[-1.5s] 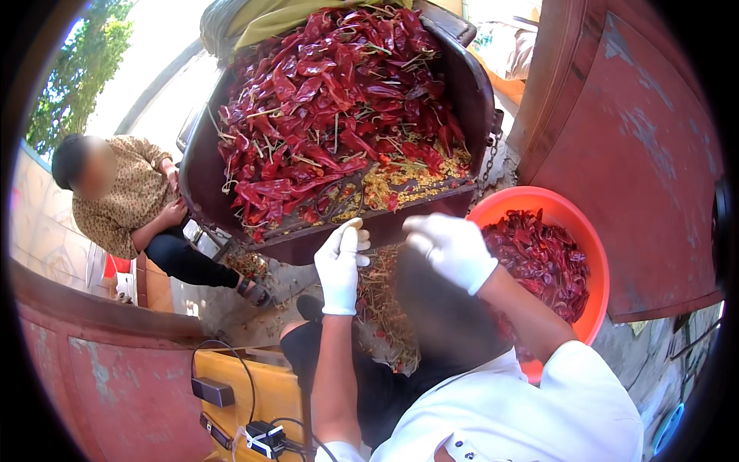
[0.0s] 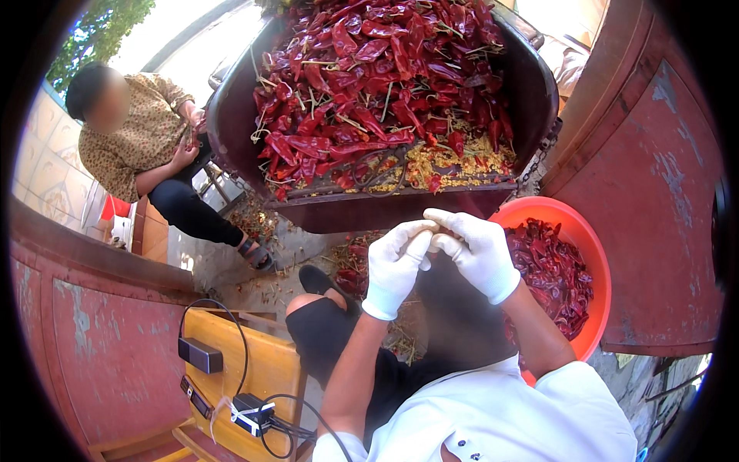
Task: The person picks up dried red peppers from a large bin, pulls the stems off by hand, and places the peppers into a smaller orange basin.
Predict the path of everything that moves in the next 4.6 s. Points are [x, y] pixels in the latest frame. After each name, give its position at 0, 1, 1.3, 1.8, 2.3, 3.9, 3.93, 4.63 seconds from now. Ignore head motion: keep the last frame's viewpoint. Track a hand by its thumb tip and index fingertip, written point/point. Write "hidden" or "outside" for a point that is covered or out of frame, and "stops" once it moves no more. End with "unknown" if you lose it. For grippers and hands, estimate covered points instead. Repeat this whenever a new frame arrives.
small dried pepper scrap: [436, 232] [446, 235] [442, 241] [447, 247] [437, 246] hidden hidden hidden
bunch of dried red peppers with stems: hidden hidden hidden hidden hidden [346, 277] [346, 277] [382, 290]
left hand: [426, 235]/[429, 222] [445, 236]/[441, 234] [435, 234]/[434, 231] [440, 254]/[437, 244] [433, 248]/[429, 244] [260, 276]/[257, 250] [260, 279]/[256, 253] [274, 270]/[273, 245]
right hand: [437, 242]/[433, 213] [461, 248]/[454, 226] [448, 246]/[445, 231] [453, 254]/[449, 243] [438, 252]/[431, 249] [368, 290]/[354, 289] [365, 291]/[351, 290] [388, 300]/[383, 292]

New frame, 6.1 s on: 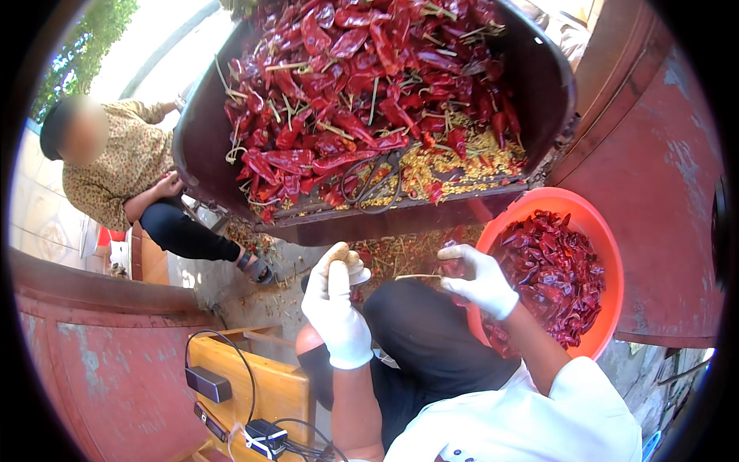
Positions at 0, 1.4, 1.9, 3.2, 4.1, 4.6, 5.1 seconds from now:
bunch of dried red peppers with stems: [451, 270] hidden hidden [450, 258] [408, 305] [443, 300] [434, 292]
left hand: [335, 263]/[338, 247] [374, 304]/[380, 288] [383, 309]/[395, 295] [400, 270]/[397, 252] [389, 311]/[401, 294] [433, 321]/[426, 293] [410, 309]/[417, 298]
right hand: [444, 280]/[444, 253] [454, 257]/[465, 239] [457, 253]/[466, 248] [461, 244]/[457, 242] [427, 303]/[418, 281] [441, 311]/[428, 296] [439, 276]/[424, 277]

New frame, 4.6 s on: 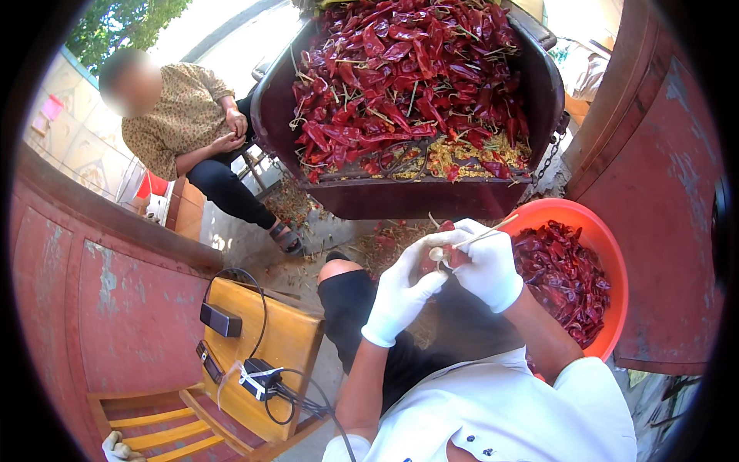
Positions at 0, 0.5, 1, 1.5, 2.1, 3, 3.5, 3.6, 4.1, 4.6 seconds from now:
bunch of dried red peppers with stems: [448, 252] [442, 245] [465, 242] [436, 255] [430, 267] [425, 267] [406, 290] [397, 284] [416, 277] [407, 278]
left hand: [438, 269]/[436, 249] [420, 254]/[427, 250] [420, 262]/[415, 233] [428, 262]/[426, 241] [415, 270]/[411, 247] [428, 270]/[426, 261] [423, 283]/[424, 276] [415, 274]/[420, 272] [439, 279]/[428, 257] [421, 272]/[415, 255]
right hand: [445, 258]/[435, 240] [446, 227]/[435, 230] [470, 230]/[446, 223] [439, 266]/[431, 231] [433, 272]/[438, 252] [444, 240]/[436, 248] [454, 227]/[453, 219] [448, 238]/[446, 225] [432, 275]/[432, 228] [431, 277]/[429, 255]

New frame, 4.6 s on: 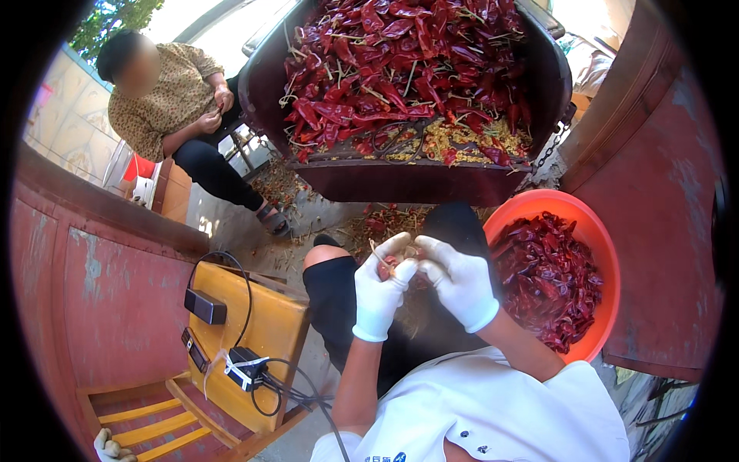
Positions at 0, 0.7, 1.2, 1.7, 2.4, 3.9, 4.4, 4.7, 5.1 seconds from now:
bunch of dried red peppers with stems: [398, 264] [417, 283] [434, 295] [429, 273] [402, 270] hidden hidden hidden hidden
dark red dried pepper piece: [495, 156] [495, 156] [495, 156] [495, 156] [495, 156] [495, 156] [463, 181] [452, 182] [430, 184]
left hand: [414, 259]/[407, 241] [428, 275]/[430, 269] [440, 296]/[440, 283] [426, 278]/[425, 268] [417, 267]/[412, 256] [425, 169]/[428, 159] [450, 203]/[455, 168] [455, 211]/[458, 183] [431, 191]/[423, 174]
right hand: [424, 265]/[423, 241] [440, 274]/[430, 251] [444, 254]/[436, 255] [425, 283]/[434, 265] [454, 248]/[456, 220] [507, 186]/[516, 159] [477, 187]/[481, 180] [460, 199]/[458, 193] [447, 193]/[447, 188]

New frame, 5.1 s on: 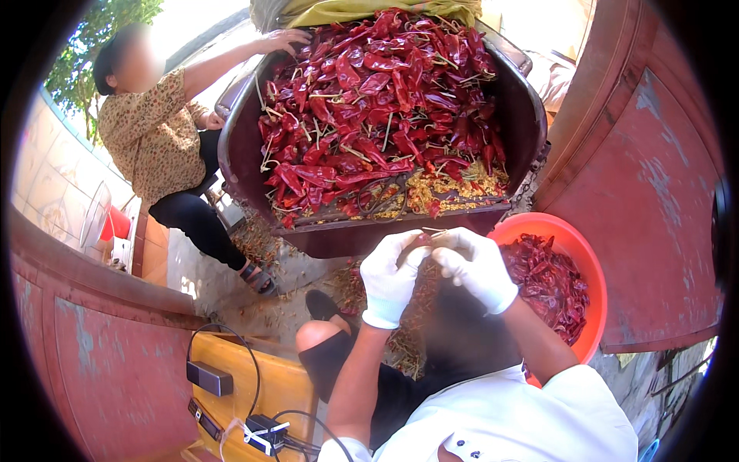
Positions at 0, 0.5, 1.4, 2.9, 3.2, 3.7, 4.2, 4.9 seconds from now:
dark red dried pepper piece: [424, 244] [421, 246] [366, 231] [424, 225] [426, 229] [435, 248] [458, 260] [492, 278]
left hand: [423, 248]/[414, 232] [421, 251]/[416, 241] [349, 233]/[357, 219] [440, 261]/[434, 234] [444, 264]/[435, 235] [440, 259]/[432, 244] [434, 263]/[431, 257] [502, 284]/[512, 262]
right hand: [440, 249]/[437, 242] [431, 245]/[430, 240] [449, 217]/[442, 207] [441, 229]/[443, 254] [443, 231]/[445, 256] [442, 234]/[445, 256] [438, 259]/[444, 250] [514, 271]/[499, 268]

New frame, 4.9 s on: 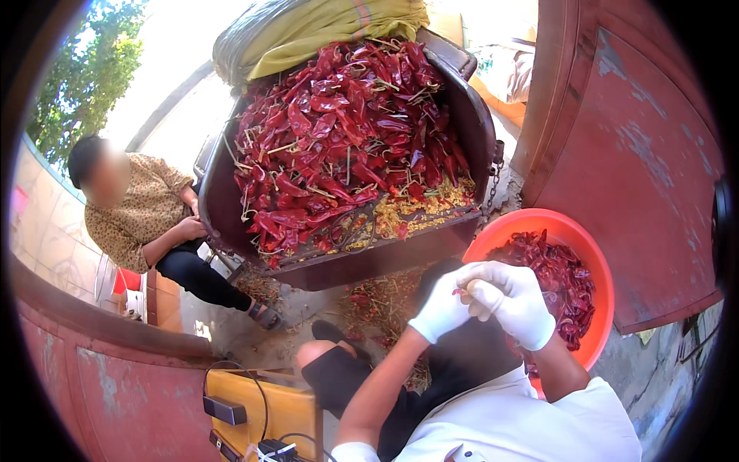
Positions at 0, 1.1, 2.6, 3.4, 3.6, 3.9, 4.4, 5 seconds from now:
short bright red pepper piece: hidden [426, 188] [415, 272] hidden hidden hidden hidden hidden
red pepper piece with long stem: hidden hidden hidden [420, 183] [419, 169] [401, 238] [378, 268] [397, 275]
left hand: [482, 294]/[490, 270] [388, 255]/[393, 247] [409, 280]/[404, 275] [375, 270]/[376, 257] [374, 268]/[375, 255] [387, 266]/[378, 247] [396, 271]/[391, 255] [409, 283]/[404, 271]
right hand: [478, 283]/[465, 282] [436, 195]/[435, 192] [421, 257]/[420, 267] [431, 175]/[424, 166] [425, 171]/[428, 163] [403, 244]/[413, 240] [404, 274]/[402, 259] [406, 272]/[398, 264]

